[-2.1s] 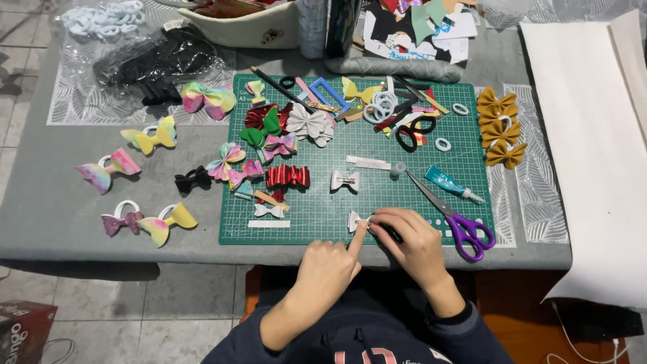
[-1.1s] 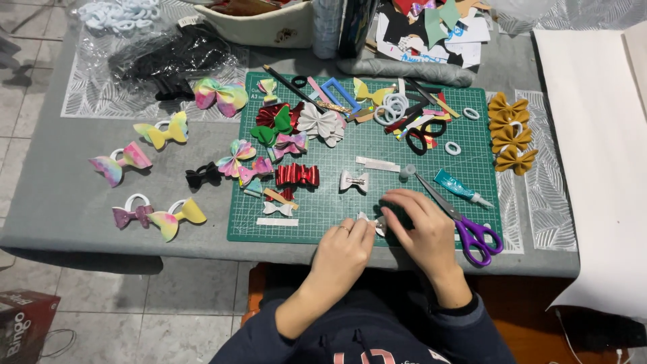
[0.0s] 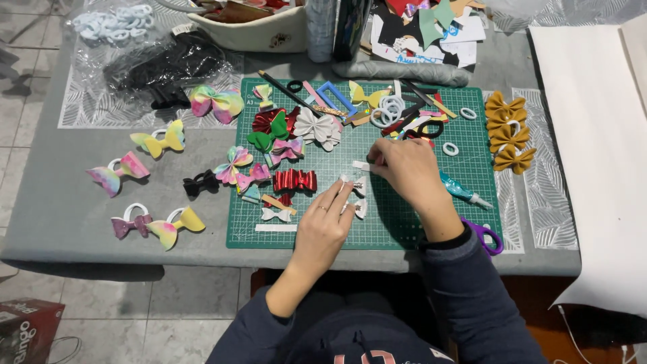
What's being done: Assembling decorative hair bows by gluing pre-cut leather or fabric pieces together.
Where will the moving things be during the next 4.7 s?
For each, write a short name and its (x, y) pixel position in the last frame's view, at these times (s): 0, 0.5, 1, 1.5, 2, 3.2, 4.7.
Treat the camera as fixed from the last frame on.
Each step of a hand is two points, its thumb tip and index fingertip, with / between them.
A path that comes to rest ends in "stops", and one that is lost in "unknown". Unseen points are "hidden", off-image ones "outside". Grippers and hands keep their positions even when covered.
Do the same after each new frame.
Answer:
small white bow with metal clip: (356, 208) (373, 182) hidden hidden hidden (371, 177) (371, 177)
small white bow with metal clip: (353, 185) (365, 160) stops
white scalloped butterfly bow: (316, 128) (316, 128) (307, 125) (312, 122) (374, 180) (377, 204) (360, 235)
white scalloped butterfly bow: hidden hidden hidden hidden hidden (387, 206) (388, 241)
wide white fabric strip: (366, 166) (370, 148) (376, 150) (382, 153) (389, 155) stops
left hand: (348, 213)/(347, 204) (361, 189)/(360, 187) (365, 197)/(365, 174) (382, 212)/(365, 177) (382, 220)/(367, 185) (354, 198)/(351, 191) (331, 240)/(325, 230)
right hand: (369, 168)/(377, 159) (378, 151)/(384, 144) (330, 150)/(319, 128) (333, 125)/(330, 119) (394, 185)/(389, 164) (412, 207)/(410, 198) (463, 204)/(471, 189)

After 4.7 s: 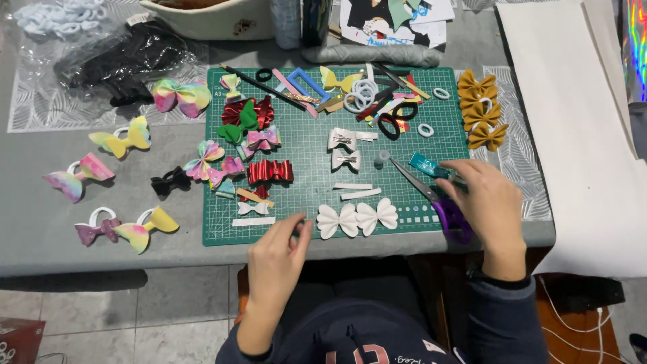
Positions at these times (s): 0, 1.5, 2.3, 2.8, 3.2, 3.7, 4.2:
teal glue tube: (433, 168) (402, 191) (377, 209) stops
left hand: (309, 227)/(302, 218) (335, 232)/(329, 211) stops
right hand: (438, 181)/(446, 166) (402, 199)/(394, 192) (367, 215)/(366, 207) (363, 214)/(364, 206) stops

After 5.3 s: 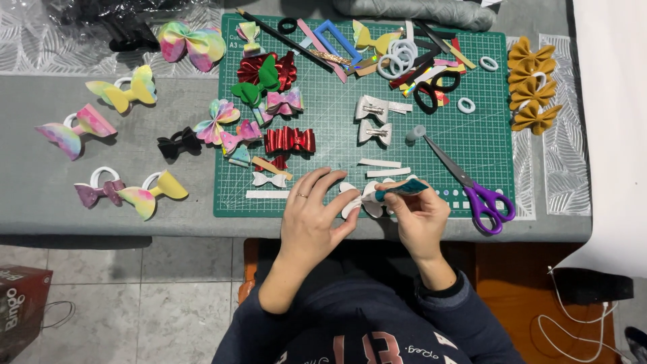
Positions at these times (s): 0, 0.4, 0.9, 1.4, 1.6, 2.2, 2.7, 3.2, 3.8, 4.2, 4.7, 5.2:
teal glue tube: (401, 188) (403, 189) (405, 190) (406, 197) (442, 196) (491, 149) (499, 155) stops
white hair elastic: hidden hidden hidden hidden hidden hidden hidden (418, 123) (385, 226) (367, 246) (370, 215) (370, 201)
left hand: (355, 210)/(354, 192) (354, 212)/(354, 193) (354, 211)/(353, 193) (354, 211)/(353, 194) (355, 210)/(353, 193) (404, 75)/(401, 65) (386, 66)/(382, 57) (405, 124)/(398, 115) (371, 226)/(367, 208) (364, 241)/(357, 226) (359, 219)/(353, 202) (358, 204)/(354, 185)
right hand: (388, 193)/(390, 185) (391, 194)/(394, 186) (392, 194)/(395, 186) (392, 198)/(395, 189) (426, 191)/(432, 186) (489, 154)/(499, 134) (500, 150)/(510, 140) (445, 169)/(459, 146) (385, 229)/(399, 221) (372, 249)/(385, 245) (378, 218)/(384, 207) (377, 202)/(382, 190)

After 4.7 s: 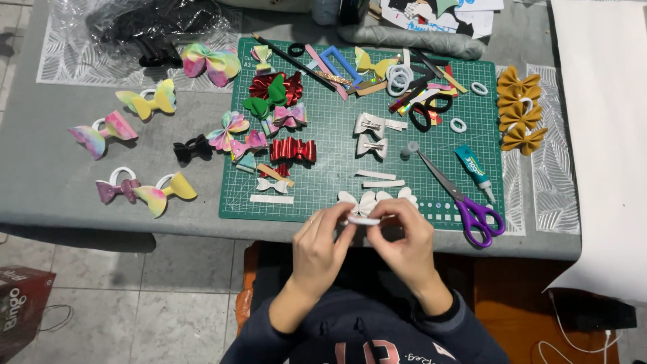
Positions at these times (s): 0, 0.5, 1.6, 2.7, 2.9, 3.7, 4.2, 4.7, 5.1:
white hair elastic: (363, 219) (363, 206) stops
left hand: (352, 223)/(347, 205) (352, 210)/(348, 191) (353, 215)/(356, 206) (349, 224)/(354, 211) (350, 228)/(354, 210) (348, 230)/(355, 203) stops
right hand: (370, 223)/(376, 212) (370, 208)/(375, 197) (367, 211)/(372, 193) (375, 228)/(366, 210) (373, 228)/(367, 210) (372, 226)/(368, 206) stops

